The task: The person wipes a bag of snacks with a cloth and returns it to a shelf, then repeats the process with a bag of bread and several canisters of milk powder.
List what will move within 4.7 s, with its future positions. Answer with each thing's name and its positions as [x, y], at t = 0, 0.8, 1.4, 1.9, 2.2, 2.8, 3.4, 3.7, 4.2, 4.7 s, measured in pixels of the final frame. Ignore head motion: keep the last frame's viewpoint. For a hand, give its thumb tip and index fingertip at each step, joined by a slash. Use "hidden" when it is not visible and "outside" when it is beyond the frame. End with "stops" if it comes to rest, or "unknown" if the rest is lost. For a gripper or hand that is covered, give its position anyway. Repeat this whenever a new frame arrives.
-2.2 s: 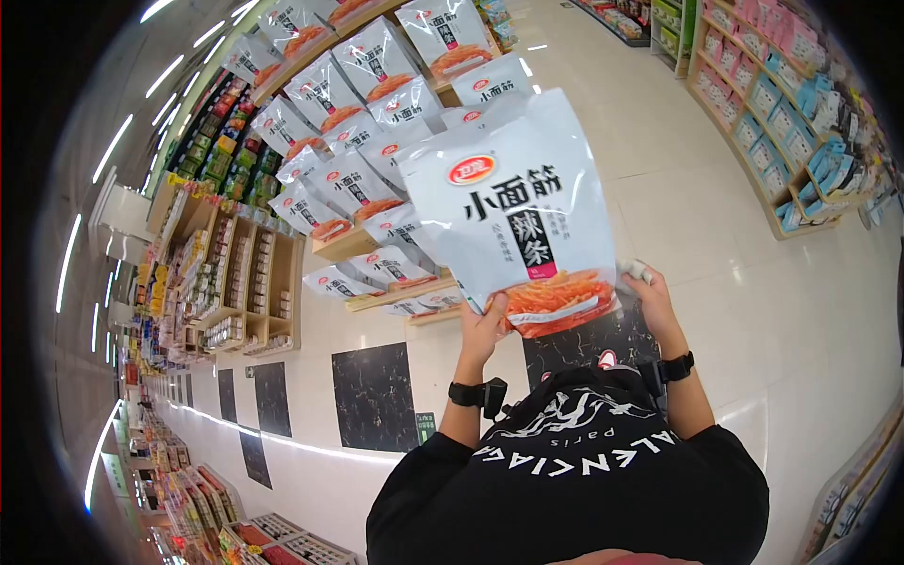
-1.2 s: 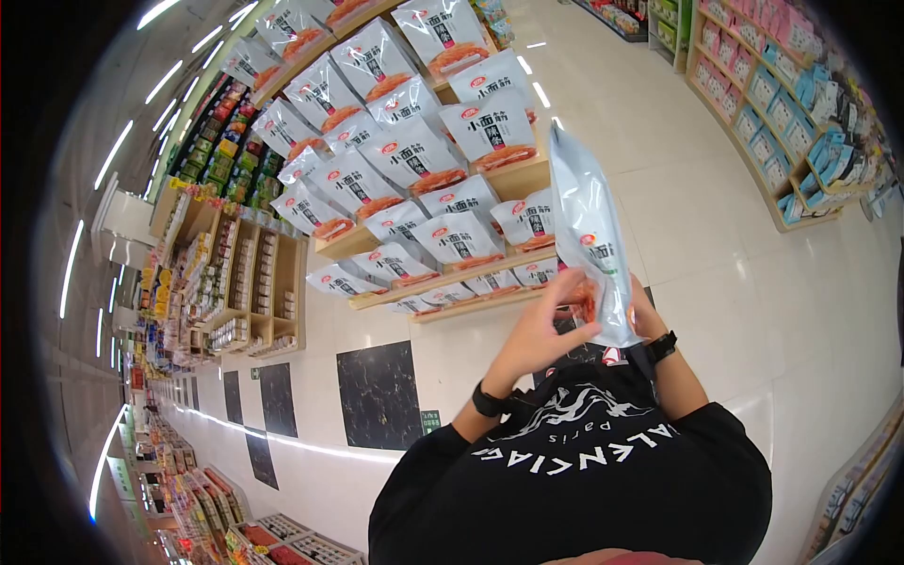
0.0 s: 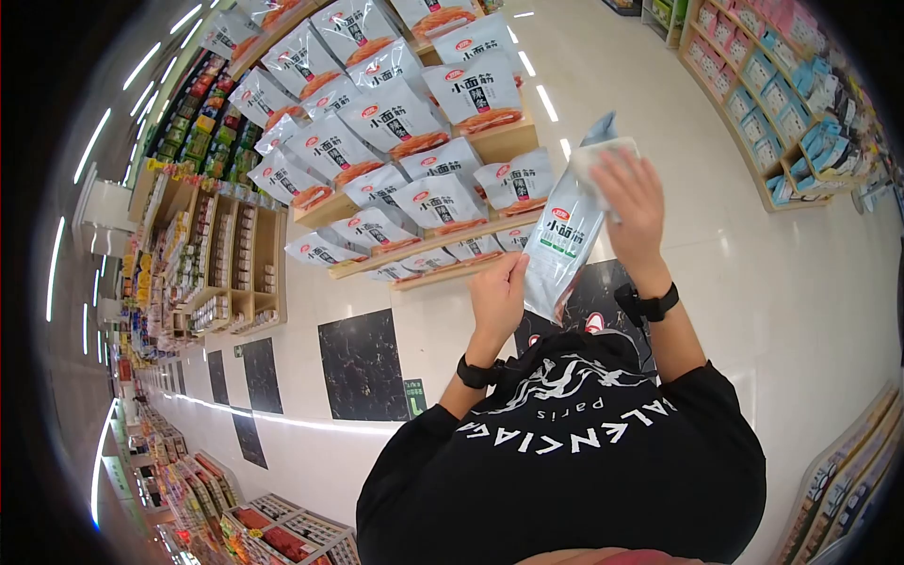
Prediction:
white spicy-strip snack bag: [568, 226] [538, 202] [563, 238] [553, 207] [547, 175] [542, 182] [565, 186] [605, 211] [601, 186] [634, 176]
off-white cleaning cloth: [599, 162] [530, 277] [588, 182] [594, 230] [631, 234] [623, 243] [613, 256] [702, 199] [648, 238] [678, 228]
left hand: [524, 258]/[524, 263] [498, 242]/[498, 243] [523, 263]/[523, 258] [508, 251]/[508, 250] [466, 247]/[481, 250] [461, 242]/[478, 227] [544, 224]/[553, 224] [564, 236]/[574, 237] [567, 222]/[578, 222] [610, 211]/[616, 208]
right hand: [610, 195]/[603, 166] [544, 310]/[524, 304] [599, 190]/[591, 168] [605, 228]/[608, 215] [620, 229]/[616, 221] [615, 238]/[610, 220] [603, 264]/[602, 240] [693, 189]/[701, 172] [654, 262]/[642, 237] [675, 250]/[674, 217]

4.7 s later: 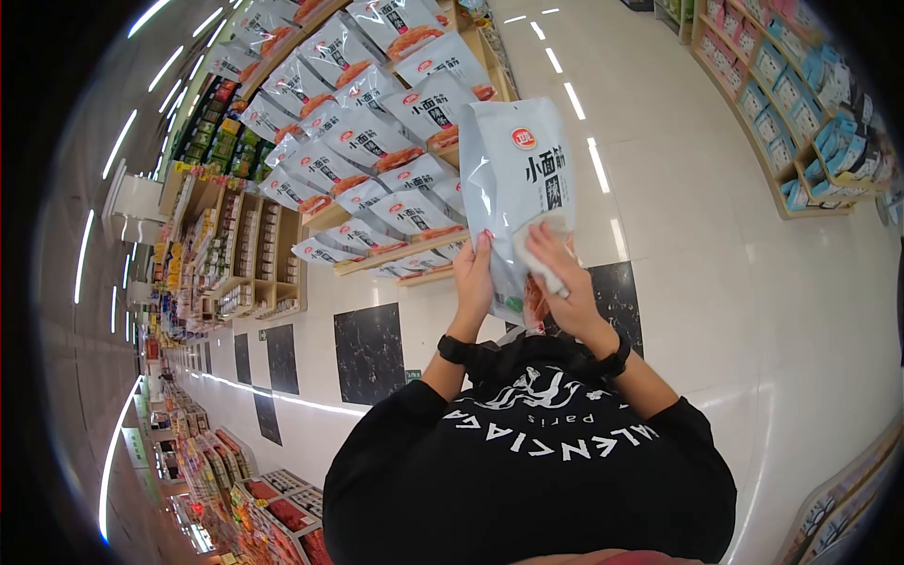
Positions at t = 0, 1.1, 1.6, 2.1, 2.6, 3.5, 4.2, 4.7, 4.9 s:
white spicy-strip snack bag: [518, 198] [503, 183] [423, 117] [425, 114] [452, 135] [465, 162] stops
off-white cleaning cloth: [540, 251] [535, 186] [444, 99] [442, 100] [471, 121] [466, 118] [450, 130] [441, 127] [440, 125]
left hand: [481, 236]/[497, 231] [451, 197]/[462, 190] [372, 137]/[378, 125] [394, 131]/[388, 126] [418, 139]/[413, 139] [438, 127]/[437, 116] [443, 129]/[449, 120] [438, 127]/[444, 116] [427, 121]/[436, 111]
right hand: [540, 274]/[529, 242] [528, 156]/[542, 171] [433, 87]/[445, 89] [434, 92]/[441, 90] [462, 117]/[463, 113] [465, 98]/[470, 94] [452, 117]/[454, 113] [451, 134]/[436, 127] [456, 135]/[439, 128]

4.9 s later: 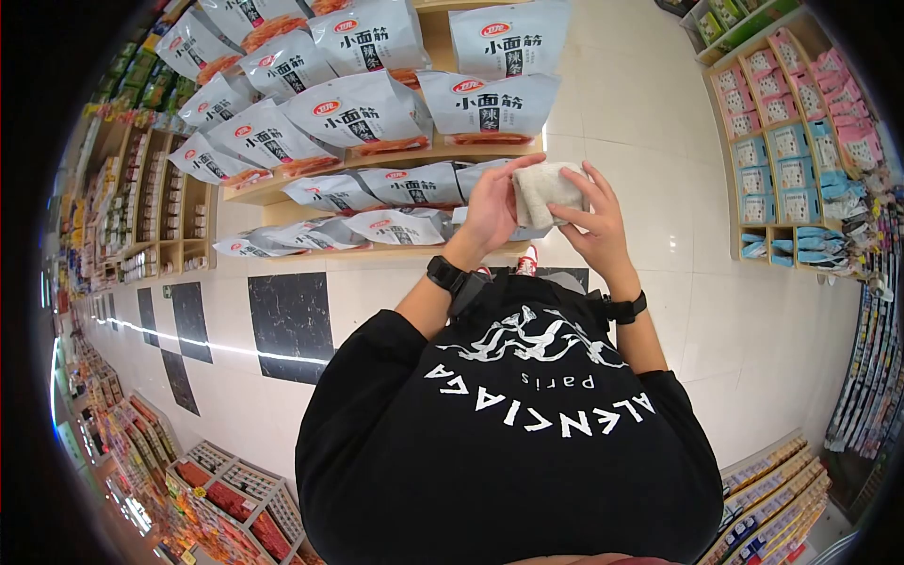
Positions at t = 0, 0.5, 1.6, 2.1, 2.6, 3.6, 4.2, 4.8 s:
white spicy-strip snack bag: [523, 232] [523, 232] [504, 231] [543, 275] [592, 428] [536, 500] [545, 496] [529, 507]
off-white cleaning cloth: [547, 194] [543, 199] [551, 248] [616, 309] [657, 447] [610, 503] [505, 523] [595, 505]
left hand: [525, 175]/[538, 157] [536, 198]/[542, 167] [474, 226]/[474, 223] [502, 298]/[476, 224] [551, 396]/[539, 352] [511, 492]/[510, 472] [496, 491]/[503, 478] [495, 498]/[497, 484]
right hand: [567, 222]/[552, 208] [555, 204]/[555, 170] [545, 223]/[541, 213] [631, 272]/[623, 252] [683, 421]/[688, 419] [606, 499]/[627, 506] [501, 522]/[492, 529] [605, 504]/[613, 511]

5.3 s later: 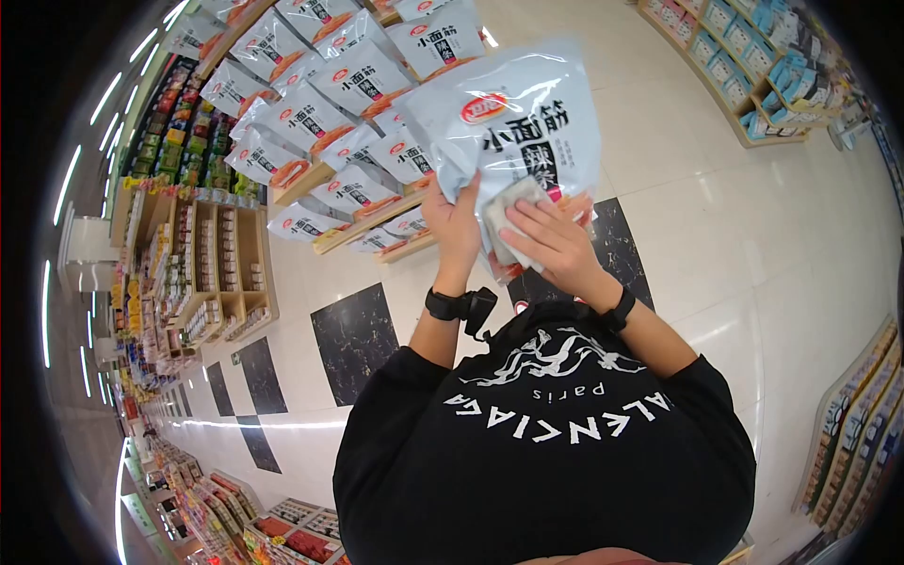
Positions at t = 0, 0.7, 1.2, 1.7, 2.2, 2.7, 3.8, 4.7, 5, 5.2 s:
white spicy-strip snack bag: [511, 148] [468, 139] [441, 146] [449, 145] [462, 140] [531, 194] [503, 153] [465, 168] [487, 166] [501, 164]
off-white cleaning cloth: [514, 219] [495, 234] [563, 183] [623, 159] [594, 186] [626, 196] hidden [528, 244] [525, 243] [520, 234]
left hand: [474, 175]/[463, 162] [431, 171]/[422, 160] [401, 177]/[393, 165] [412, 178]/[398, 163] [416, 179]/[402, 163] [481, 213]/[468, 192] [459, 174]/[453, 166] [424, 231]/[466, 196] [449, 230]/[485, 199] [445, 207]/[479, 183]
right hand: [533, 247]/[512, 224] [508, 259]/[486, 244] [569, 203]/[554, 175] [613, 172]/[627, 145] [598, 193]/[594, 173] [623, 176]/[616, 163] [607, 191]/[580, 182] [516, 263]/[535, 245] [521, 262]/[525, 243] [522, 254]/[516, 230]

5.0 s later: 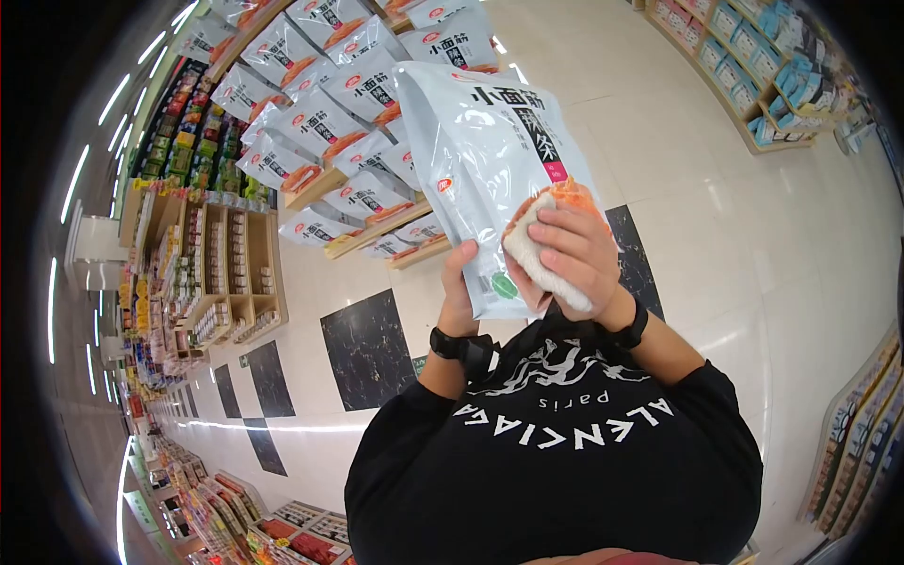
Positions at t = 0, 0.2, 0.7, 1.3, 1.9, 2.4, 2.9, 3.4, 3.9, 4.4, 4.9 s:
white spicy-strip snack bag: [501, 177] [515, 175] [521, 169] [525, 177] [463, 147] [409, 133] [407, 156] [413, 158] [356, 186] [480, 150] [501, 106]
off-white cleaning cloth: [540, 254] [535, 245] [510, 271] [629, 159] [498, 230] [549, 230] [547, 174] [441, 244] [416, 228] [523, 149] [519, 81]
left hand: [464, 240]/[498, 209] [459, 216]/[493, 193] [477, 225]/[488, 211] [466, 231]/[476, 219] [416, 197]/[432, 176] [394, 184]/[404, 168] [426, 210]/[445, 182] [395, 228]/[422, 199] [354, 225]/[375, 197] [415, 171]/[421, 160] [458, 125]/[458, 114]
right hand: [535, 272]/[540, 253] [536, 264]/[531, 240] [527, 303]/[500, 291] [624, 167]/[624, 131] [518, 268]/[487, 253] [545, 188]/[521, 183] [548, 155]/[537, 125] [438, 249]/[417, 245] [426, 234]/[407, 224] [513, 112]/[518, 101] [512, 72]/[509, 66]

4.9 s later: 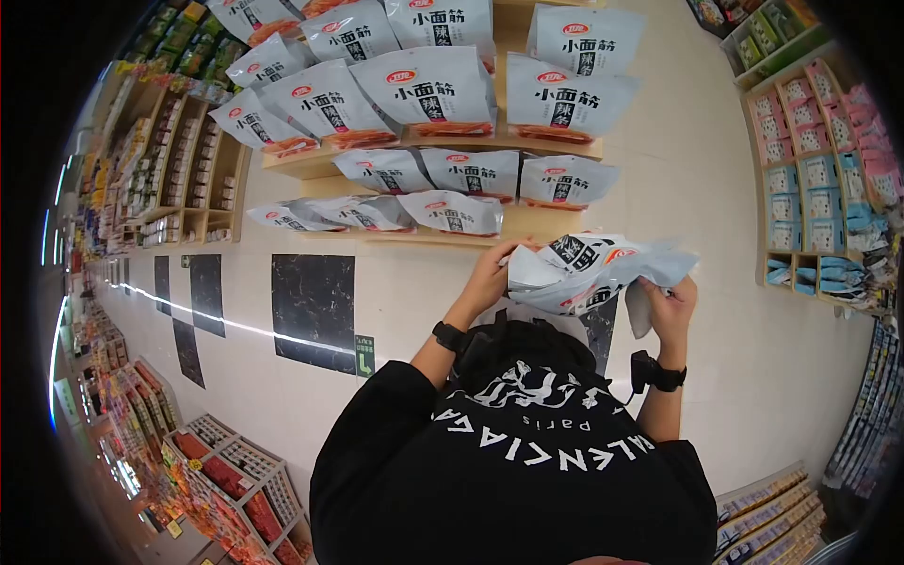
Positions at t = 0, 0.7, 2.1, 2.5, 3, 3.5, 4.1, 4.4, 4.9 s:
white spicy-strip snack bag: [590, 274] [586, 240] [551, 224] [538, 220] [528, 207] [539, 208] [539, 208] hidden hidden
off-white cleaning cloth: [638, 307] [614, 264] [616, 223] [610, 247] [603, 279] [595, 310] [611, 461] [593, 521] outside
left hand: [526, 268]/[534, 243] [506, 212]/[520, 199] [532, 213]/[527, 204] [519, 219]/[508, 211] [503, 207]/[490, 194] [511, 202]/[506, 193] [578, 255]/[577, 218] [647, 406]/[663, 395] [659, 500]/[663, 499]
right hand: [639, 280]/[642, 268] [622, 240]/[623, 231] [610, 229]/[621, 216] [606, 222]/[610, 213] [597, 234]/[602, 228] [620, 287]/[631, 278] [631, 461]/[636, 460] [604, 526]/[603, 527] outside

